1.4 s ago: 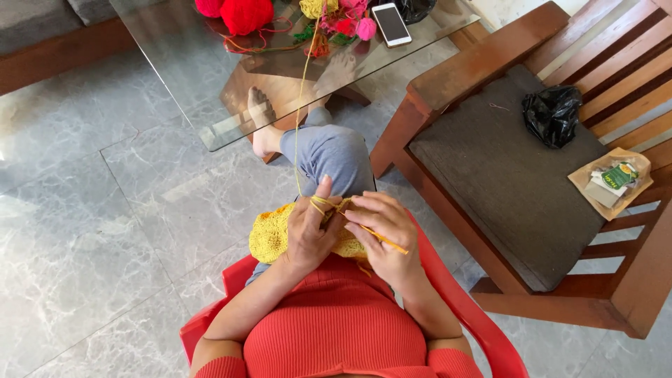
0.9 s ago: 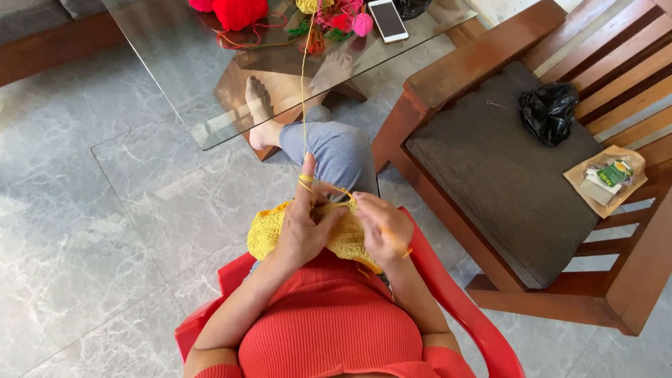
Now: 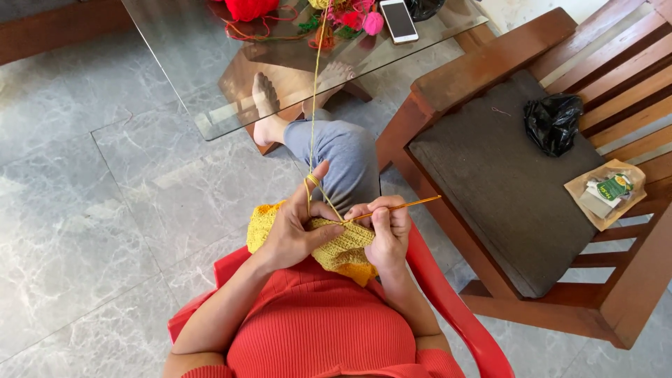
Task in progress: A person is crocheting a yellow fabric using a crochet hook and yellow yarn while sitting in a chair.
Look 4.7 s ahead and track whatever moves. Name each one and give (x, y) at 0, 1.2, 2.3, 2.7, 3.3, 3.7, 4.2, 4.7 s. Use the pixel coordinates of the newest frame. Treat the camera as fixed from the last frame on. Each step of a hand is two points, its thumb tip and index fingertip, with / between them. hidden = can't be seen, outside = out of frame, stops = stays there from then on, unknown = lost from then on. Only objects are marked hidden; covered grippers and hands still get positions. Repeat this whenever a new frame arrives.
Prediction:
orange crochet hook: (393, 208) (371, 248) (363, 233) (393, 248) (363, 232) (381, 233) (396, 231) (370, 230)
left hand: (344, 232)/(324, 163) (333, 214)/(340, 185) (347, 232)/(325, 169) (344, 235)/(328, 167) (343, 225)/(321, 173) (343, 232)/(324, 171) (336, 232)/(334, 183) (349, 227)/(334, 174)
right hand: (383, 207)/(373, 208) (349, 229)/(348, 223) (349, 231)/(350, 223) (372, 237)/(368, 233) (343, 218)/(344, 212) (366, 225)/(356, 217) (384, 226)/(374, 229) (352, 220)/(352, 214)

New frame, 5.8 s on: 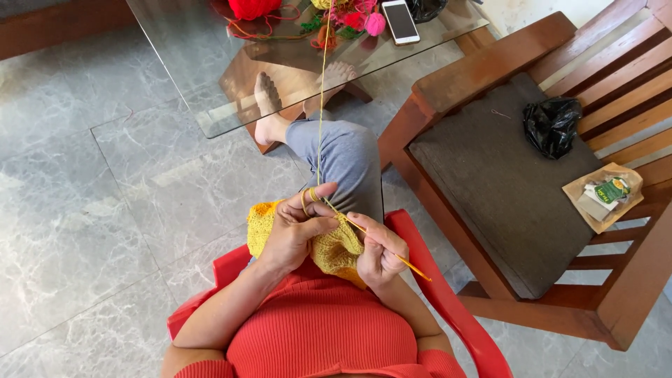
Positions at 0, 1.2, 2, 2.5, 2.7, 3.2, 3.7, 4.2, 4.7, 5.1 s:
orange crochet hook: (384, 248) (371, 255) (373, 238) (381, 247) (384, 253) (393, 258) (386, 256) (381, 261) (391, 258) (399, 241)
left hand: (340, 223)/(333, 183) (338, 224)/(333, 182) (344, 227)/(342, 189) (340, 227)/(333, 186) (339, 228)/(334, 189) (340, 231)/(338, 195) (338, 223)/(333, 191) (336, 221)/(328, 192) (343, 240)/(342, 196) (342, 244)/(346, 203)
right hand: (371, 236)/(365, 228) (354, 239)/(355, 235) (365, 231)/(362, 224) (370, 233)/(366, 230) (373, 246)/(371, 236) (378, 250)/(375, 242) (371, 238)/(353, 238) (365, 246)/(362, 245) (372, 245)/(368, 242) (383, 228)/(372, 241)

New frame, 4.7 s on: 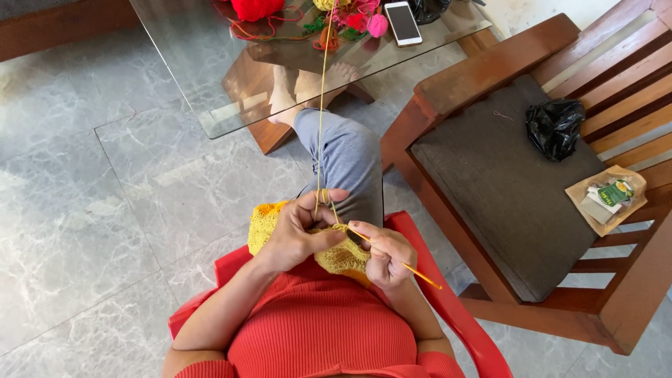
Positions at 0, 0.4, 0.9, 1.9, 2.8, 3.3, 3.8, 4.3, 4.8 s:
orange crochet hook: (394, 258) (402, 241) (368, 244) (403, 219) (389, 197) (388, 209) (389, 203) (386, 205) (391, 207)
yellow crocheted fabric: (314, 242) (315, 244) (306, 236) (322, 237) (327, 238) (317, 232) (324, 230) (320, 231) (329, 235)
left hand: (345, 240)/(344, 195) (344, 243)/(348, 202) (349, 231)/(340, 192) (333, 239)/(311, 160) (329, 232)/(316, 156) (339, 222)/(311, 157) (325, 202)/(321, 209) (342, 226)/(321, 153) (281, 189)/(316, 192)
right hand: (374, 245)/(370, 242) (385, 228)/(375, 241) (352, 227)/(347, 220) (387, 219)/(380, 216) (370, 197)/(363, 194) (380, 205)/(374, 203) (383, 201)/(375, 200) (381, 201)/(372, 200) (389, 205)/(380, 204)

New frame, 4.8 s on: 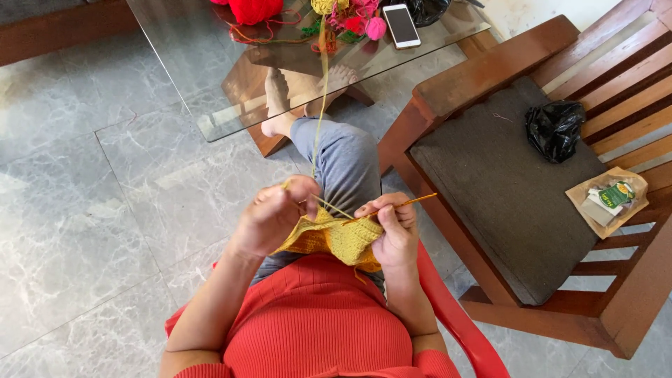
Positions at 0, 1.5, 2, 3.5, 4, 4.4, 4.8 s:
orange crochet hook: (390, 209) (392, 216) (389, 230) (391, 240) (385, 249) (369, 242) (362, 242)
yellow crocheted fabric: (328, 236) (315, 241) (313, 239) (310, 243) (305, 239) stops
left hand: (279, 191)/(314, 194) (336, 242)/(335, 179) (338, 237)/(343, 191) (336, 231)/(328, 181) (340, 228)/(333, 192) (350, 231)/(335, 180) (344, 228)/(328, 178)
right hand: (388, 206)/(379, 206) (384, 215)/(371, 221) (370, 226)/(363, 230) (378, 227)/(364, 230) (371, 237)/(365, 232) (351, 228)/(352, 222) (346, 228)/(344, 224)

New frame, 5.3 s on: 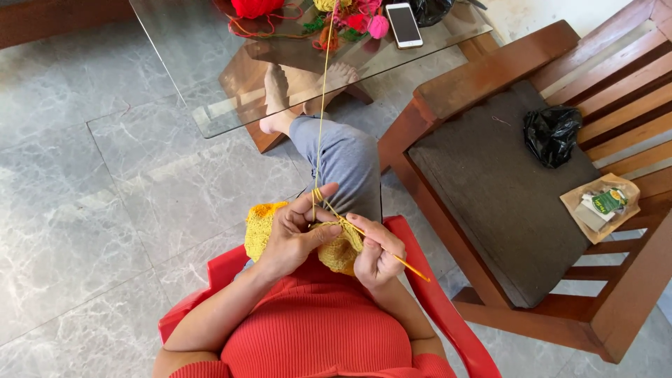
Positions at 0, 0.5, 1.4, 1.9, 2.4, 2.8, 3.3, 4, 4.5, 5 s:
orange crochet hook: (385, 250) (392, 241) (394, 229) (375, 250) (385, 245) (389, 253) (389, 256) (387, 258) (379, 262) (382, 255)
left hand: (343, 232)/(336, 184) (337, 234)/(338, 200) (325, 218)/(320, 227) (350, 241)/(332, 180) (341, 234)/(335, 188) (332, 240)/(335, 201) (337, 243)/(344, 203) (326, 240)/(335, 209) (317, 236)/(330, 207) (320, 241)/(329, 215)
right hand: (371, 236)/(365, 228) (382, 227)/(372, 238) (396, 225)/(386, 226) (360, 239)/(361, 234) (374, 238)/(368, 231) (380, 246)/(372, 239) (375, 246)/(369, 241) (374, 251)/(366, 245) (364, 255)/(358, 248) (369, 248)/(360, 241)

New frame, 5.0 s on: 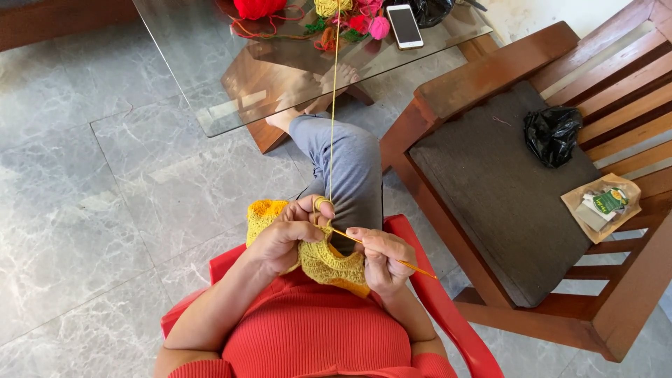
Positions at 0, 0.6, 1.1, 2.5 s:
orange crochet hook: (383, 253) (392, 244) (393, 226) (380, 239)
left hand: (321, 240)/(331, 213) (331, 233)/(325, 217) (345, 237)/(339, 190) (339, 229)/(306, 161)
right hand: (370, 246)/(362, 239) (387, 236)/(375, 237) (392, 223)/(383, 222) (372, 235)/(362, 226)

